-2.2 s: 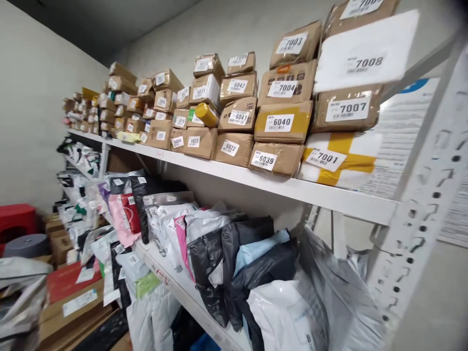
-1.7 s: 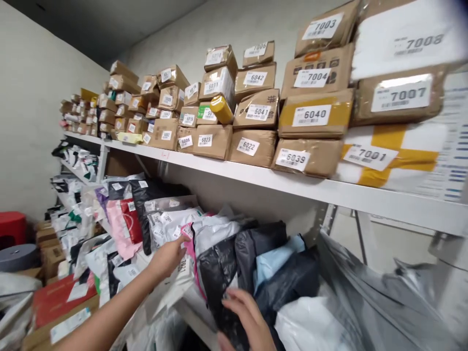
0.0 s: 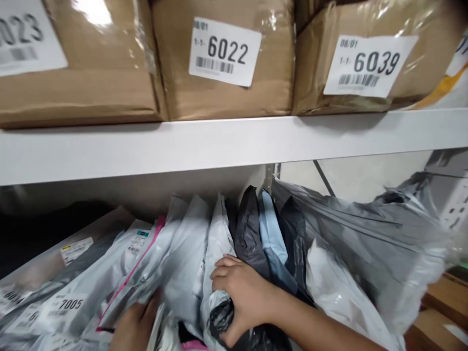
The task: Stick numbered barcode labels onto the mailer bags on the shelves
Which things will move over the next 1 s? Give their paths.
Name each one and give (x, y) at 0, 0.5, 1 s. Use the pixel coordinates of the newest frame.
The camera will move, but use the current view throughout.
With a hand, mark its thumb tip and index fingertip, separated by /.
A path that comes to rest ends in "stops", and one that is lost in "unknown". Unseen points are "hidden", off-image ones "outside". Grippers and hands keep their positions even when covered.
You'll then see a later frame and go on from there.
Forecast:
strip of barcode labels: (162, 331) outside outside
black mailer bag (7012): (227, 314) (240, 316) (230, 289)
dark gray mailer bag (7013): (250, 234) (258, 231) (256, 268)
pale gray mailer bag (7011): (218, 249) (225, 253) (210, 264)
pink-edged mailer bag: (139, 268) (137, 271) (133, 276)
right hand: (227, 346)/(217, 301) (237, 343)/(224, 300) outside

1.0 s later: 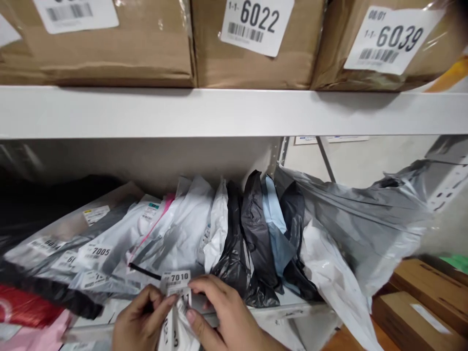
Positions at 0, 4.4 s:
strip of barcode labels: (178, 317) (237, 315)
right hand: (192, 317)/(187, 288) (249, 287)/(243, 269)

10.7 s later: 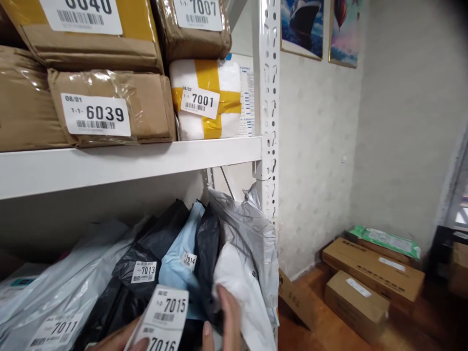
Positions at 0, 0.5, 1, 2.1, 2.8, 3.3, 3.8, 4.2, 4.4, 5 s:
strip of barcode labels: hidden hidden (204, 333) (195, 346) (181, 350) (208, 340) (239, 330) (246, 333) (246, 335) outside
dark navy mailer bag (7015): (208, 258) (200, 258) (200, 258) (200, 258) (200, 258) (208, 268) (204, 262) stops
white mailer bag: (241, 292) (244, 280) (247, 271) (244, 286) (244, 286) (244, 286) (238, 269) (238, 257) (238, 257) (233, 275)
barcode label 7015: hidden hidden (200, 299) (198, 302) (181, 306) (211, 301) (200, 299) stops
right hand: (197, 328)/(201, 301) (221, 304)/(221, 284) (240, 299)/(237, 291) (203, 302)/(203, 298) (189, 294)/(185, 300) (200, 328)/(212, 288) (239, 297)/(232, 277) (241, 277)/(239, 278) (242, 275)/(240, 278) (241, 293)/(238, 277)

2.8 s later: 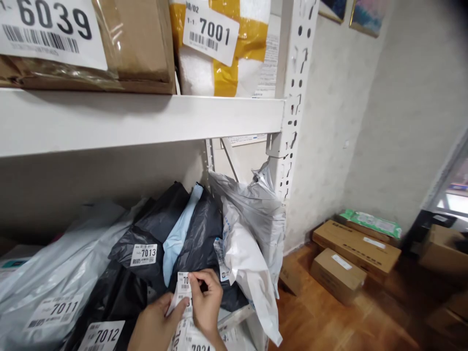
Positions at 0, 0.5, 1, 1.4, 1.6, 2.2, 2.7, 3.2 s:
strip of barcode labels: (186, 324) (214, 316) (245, 308) (252, 310) (252, 312) outside outside outside
dark navy mailer bag (7015): (203, 244) (212, 250) (207, 244) stops
white mailer bag: (247, 263) (247, 263) (243, 250) (243, 239) (243, 239) (237, 256) (248, 268) (248, 268)
barcode label 7015: (185, 285) (216, 280) (205, 280) (205, 280) (205, 280) (205, 280) (205, 280) hidden
right hand: (193, 273)/(189, 279) (204, 304)/(216, 268) (246, 278)/(238, 258) (247, 259)/(244, 259) (247, 256)/(244, 258) (246, 273)/(243, 258) outside outside

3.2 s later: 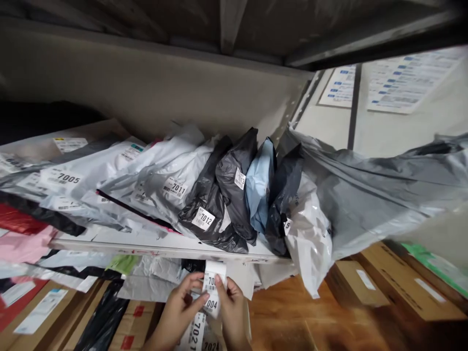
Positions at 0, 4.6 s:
strip of barcode labels: (208, 307) outside
barcode label 7003: (214, 281) outside
left hand: (207, 292)/(204, 276) outside
right hand: (216, 276)/(212, 282) outside

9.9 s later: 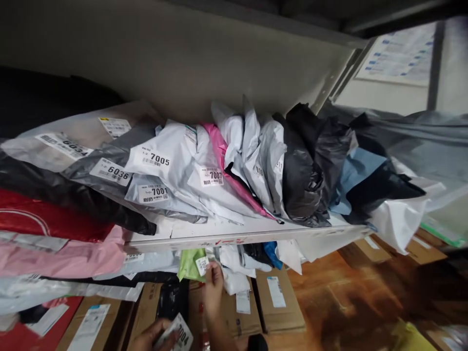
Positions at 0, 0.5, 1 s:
strip of barcode labels: hidden (181, 341) (197, 310)
barcode label 7003: (203, 264) (191, 265) (194, 265)
right hand: (207, 267)/(201, 267) (186, 297)/(182, 279) (209, 291)/(202, 288)

